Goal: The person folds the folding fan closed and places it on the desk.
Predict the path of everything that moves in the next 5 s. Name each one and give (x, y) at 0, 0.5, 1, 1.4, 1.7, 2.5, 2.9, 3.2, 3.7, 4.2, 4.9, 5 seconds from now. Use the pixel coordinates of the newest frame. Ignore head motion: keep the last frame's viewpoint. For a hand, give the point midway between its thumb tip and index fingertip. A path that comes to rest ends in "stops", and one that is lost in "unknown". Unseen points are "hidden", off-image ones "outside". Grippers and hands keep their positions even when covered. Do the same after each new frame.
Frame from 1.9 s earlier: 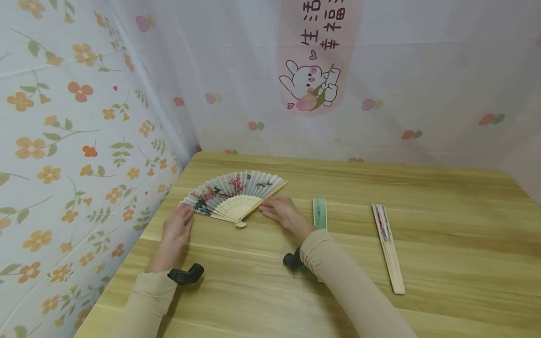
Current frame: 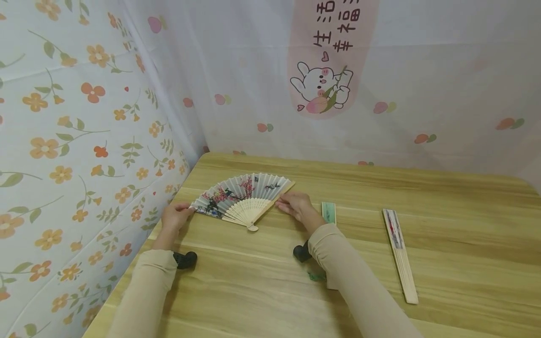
folding fan with blossom and bird painting: (246, 198) (247, 198) (247, 199) (247, 197) (250, 196) (254, 195) (257, 191) (266, 183) (288, 184) (304, 180) (312, 180) (312, 182)
left hand: (192, 208) (194, 209) (194, 208) (192, 206) (194, 204) (193, 199) (200, 197) (201, 197) (227, 196) (239, 185) (240, 181) (242, 181)
right hand: (282, 197) (281, 198) (282, 197) (283, 196) (287, 195) (291, 198) (298, 198) (312, 196) (337, 195) (362, 196) (372, 201) (371, 201)

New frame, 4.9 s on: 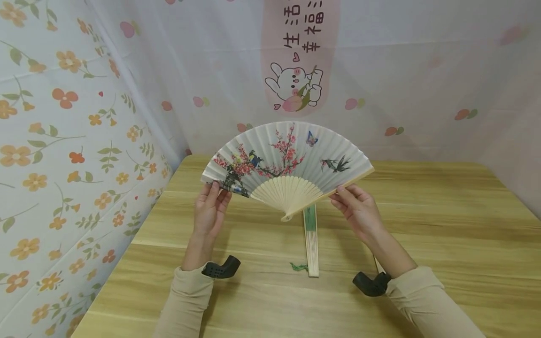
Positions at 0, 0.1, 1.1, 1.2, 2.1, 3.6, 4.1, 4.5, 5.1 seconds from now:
folding fan with blossom and bird painting: (287, 174) (287, 176) (290, 187) (290, 189) (292, 194) (296, 201) (297, 204) (296, 205) (298, 208)
left hand: (219, 179) (221, 179) (233, 180) (236, 181) (245, 184) (256, 186) (259, 186) (261, 188) (268, 186)
right hand: (343, 190) (342, 190) (337, 196) (336, 196) (334, 197) (330, 203) (329, 204) (328, 207) (325, 206)

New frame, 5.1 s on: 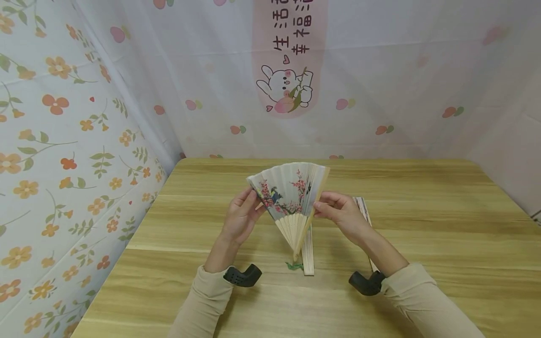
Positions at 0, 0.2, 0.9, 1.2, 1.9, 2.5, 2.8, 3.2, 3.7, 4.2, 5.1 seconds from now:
folding fan with blossom and bird painting: (291, 207) (291, 209) (290, 211) (290, 213) (290, 216) (298, 218) (299, 217) (298, 217) (299, 218) stops
left hand: (261, 187) (263, 187) (264, 188) (264, 188) (269, 191) (285, 192) (288, 189) (290, 188) (291, 187) (295, 187) (298, 188)
right hand: (318, 205) (316, 206) (317, 209) (314, 207) (310, 210) (314, 213) (315, 211) (313, 212) stops

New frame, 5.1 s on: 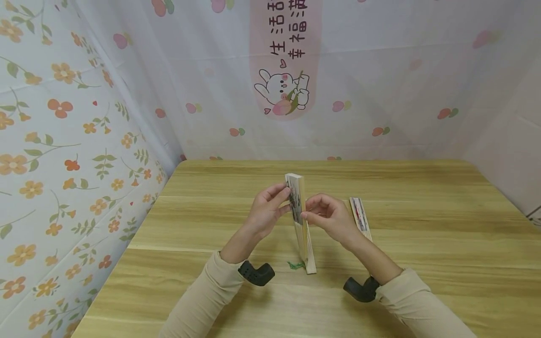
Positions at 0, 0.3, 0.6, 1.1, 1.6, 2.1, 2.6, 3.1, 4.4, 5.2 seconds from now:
folding fan with blossom and bird painting: (298, 218) (297, 218) (296, 219) (285, 222) (267, 222) (249, 220) (237, 219) (234, 222) stops
left hand: (294, 188) (294, 188) (292, 189) (281, 191) (264, 189) (246, 189) (234, 190) (229, 196) (230, 200) (229, 201)
right hand: (307, 212) (307, 211) (307, 209) (295, 210) (278, 207) (258, 206) (247, 206) (244, 209) stops

